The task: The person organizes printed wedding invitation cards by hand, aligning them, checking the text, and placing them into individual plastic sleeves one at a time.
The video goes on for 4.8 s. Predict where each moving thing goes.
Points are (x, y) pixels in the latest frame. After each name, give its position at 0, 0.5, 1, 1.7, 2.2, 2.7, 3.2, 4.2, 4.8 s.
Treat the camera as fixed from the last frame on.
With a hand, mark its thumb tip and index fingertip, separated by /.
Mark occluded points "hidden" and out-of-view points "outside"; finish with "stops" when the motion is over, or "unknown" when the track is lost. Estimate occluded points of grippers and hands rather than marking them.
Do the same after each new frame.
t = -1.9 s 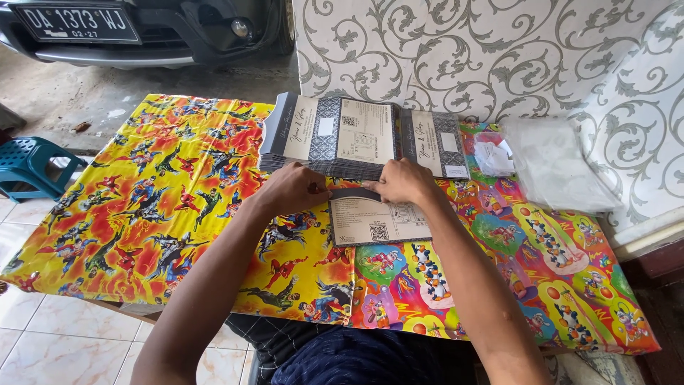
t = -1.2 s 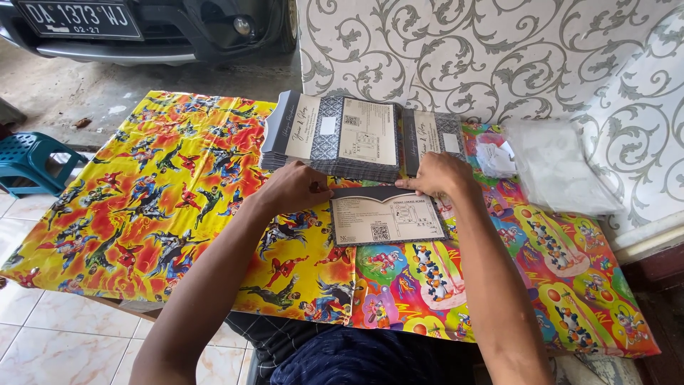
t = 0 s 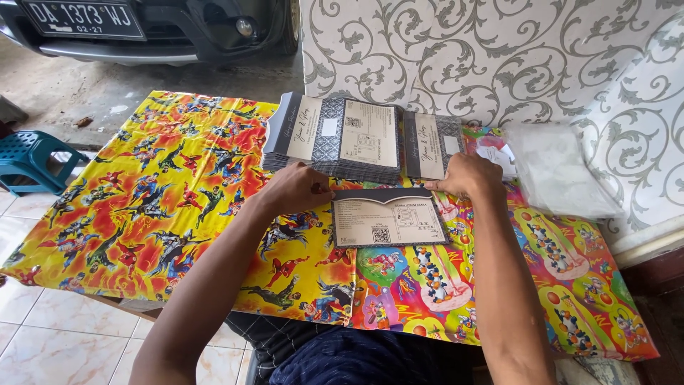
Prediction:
folded grey and cream wedding invitation card: (388, 217) (387, 215) (388, 216) (388, 201) (385, 184) (383, 210) (380, 211) (383, 207) (385, 207)
left hand: (334, 198)/(329, 195) (336, 197)/(329, 191) (340, 198)/(335, 189) (339, 181)/(337, 171) (337, 184)/(330, 184) (352, 247)/(343, 220) (353, 219)/(351, 179) (351, 230)/(349, 183) (351, 231)/(350, 184)
right hand: (427, 187)/(452, 191) (428, 189)/(444, 196) (420, 193)/(418, 187) (431, 174)/(435, 170) (433, 180)/(437, 182) (433, 228)/(431, 223) (394, 213)/(410, 218) (334, 244)/(373, 242) (335, 243)/(373, 242)

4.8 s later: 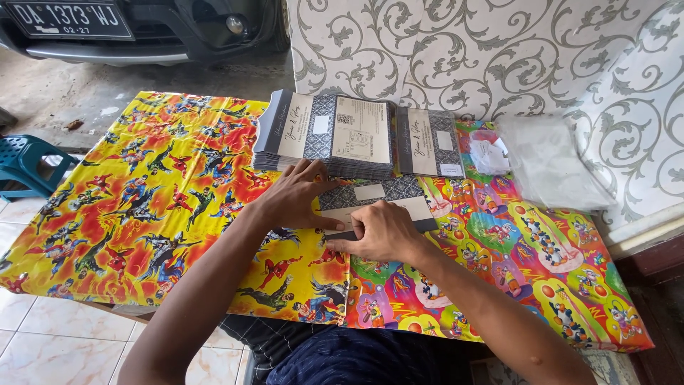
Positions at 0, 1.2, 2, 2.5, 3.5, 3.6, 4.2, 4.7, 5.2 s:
folded grey and cream wedding invitation card: (376, 205) (373, 206) (375, 210) (376, 209) (380, 241) (380, 248) (379, 251) (381, 249) (384, 240)
left hand: (343, 231)/(341, 183) (342, 229)/(342, 182) (344, 228)/(342, 182) (343, 229)/(342, 182) (344, 225)/(346, 206) (344, 218)/(350, 204) (349, 224)/(353, 201) (352, 225)/(354, 203) (352, 224)/(348, 202)
right hand: (325, 243)/(365, 241) (346, 241)/(380, 239) (409, 236)/(424, 228) (441, 230)/(454, 219) (371, 187)/(376, 187) (370, 189)/(379, 188) (361, 185)/(382, 195) (364, 186)/(385, 194) (370, 194)/(394, 199)

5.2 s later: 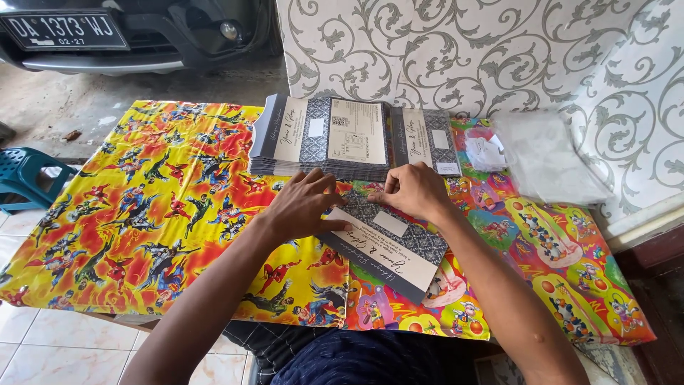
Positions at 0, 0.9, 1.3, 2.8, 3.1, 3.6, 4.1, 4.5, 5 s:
folded grey and cream wedding invitation card: (383, 241) (384, 240) (387, 238) (348, 225) (343, 224) (346, 226) (347, 226) (351, 229) (364, 220)
left hand: (350, 225)/(346, 204) (360, 208)/(349, 192) (351, 195)/(340, 192) (311, 183)/(307, 182) (305, 184)/(303, 183) (307, 187)/(306, 187) (308, 187)/(307, 187) (319, 190)/(317, 184) (332, 229)/(327, 185)
right hand: (367, 195)/(391, 199) (373, 198)/(398, 201) (370, 198)/(396, 201) (379, 201)/(400, 201) (389, 202)/(409, 203) (399, 206)/(420, 204) (408, 209)/(425, 204) (377, 232)/(390, 204) (388, 219)/(401, 194)

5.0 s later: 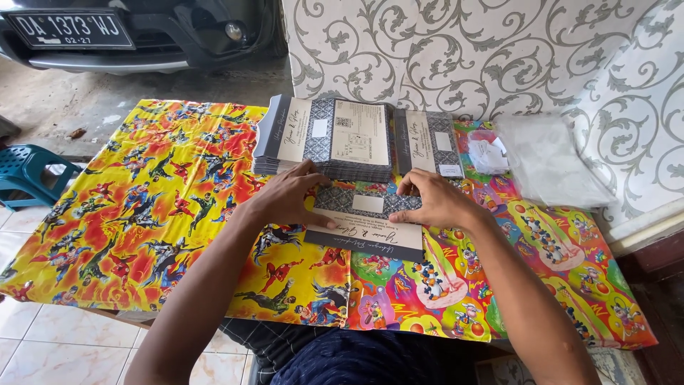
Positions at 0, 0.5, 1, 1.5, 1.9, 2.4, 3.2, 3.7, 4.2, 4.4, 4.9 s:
folded grey and cream wedding invitation card: (366, 221) (373, 204) (357, 153) (346, 163) (340, 179) (341, 187) stops
clear plastic sleeve: hidden hidden hidden hidden hidden hidden (550, 152) (548, 127) (410, 145) (379, 151) (371, 149)
left hand: (334, 230)/(329, 186) (333, 196)/(332, 182) (322, 185)/(314, 176) (321, 183)/(318, 174) (316, 188)/(309, 184) (318, 192)/(305, 194) (318, 193)/(309, 193) (319, 178)/(306, 186) (321, 173)/(308, 148) (324, 176)/(314, 152) (327, 180)/(315, 147)
right hand: (390, 220)/(403, 196) (399, 170)/(405, 145) (388, 188)/(387, 177) (378, 189)/(375, 183) (403, 165)/(405, 165) (524, 164)/(540, 174) (549, 169)/(555, 171) (545, 128)/(548, 127) (424, 154)/(421, 156) (413, 167)/(404, 165) (404, 168)/(397, 164)

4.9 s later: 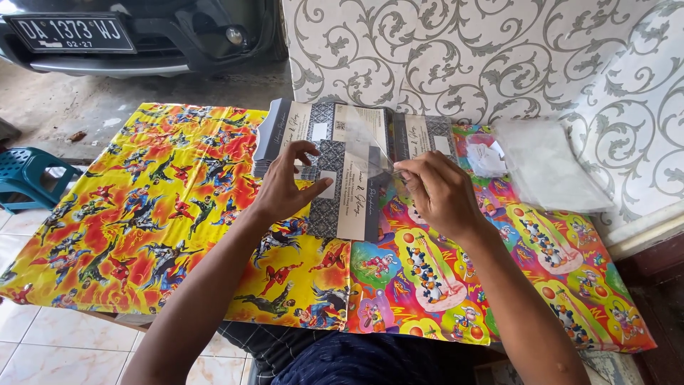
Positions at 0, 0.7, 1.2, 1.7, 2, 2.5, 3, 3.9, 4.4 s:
clear plastic sleeve: (371, 153) (370, 180) (360, 193) (364, 173) stops
left hand: (327, 183)/(315, 150) (331, 184)/(303, 136) (333, 189)/(329, 159) (326, 173)/(330, 166) (321, 166)/(325, 161) (319, 168)/(321, 162) stops
right hand: (404, 172)/(397, 167) (389, 189)/(381, 186) (382, 195)/(382, 186) (397, 179)/(420, 150) (398, 175)/(417, 152) (400, 174)/(414, 154) (408, 179)/(412, 160) (407, 178)/(413, 164) (412, 165)/(415, 167)

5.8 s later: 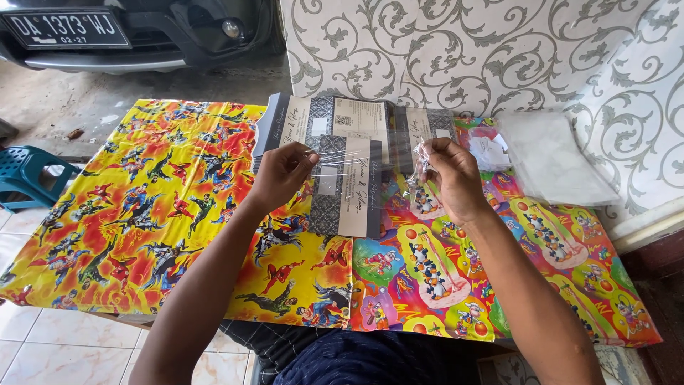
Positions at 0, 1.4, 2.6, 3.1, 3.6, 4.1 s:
left hand: (314, 160)/(317, 161) (310, 159)/(313, 158) (303, 155)/(307, 157) stops
right hand: (427, 153)/(421, 149) (428, 149)/(422, 147) (414, 170)/(418, 135) (417, 163)/(423, 135) (428, 157)/(434, 131) (423, 161)/(428, 132)

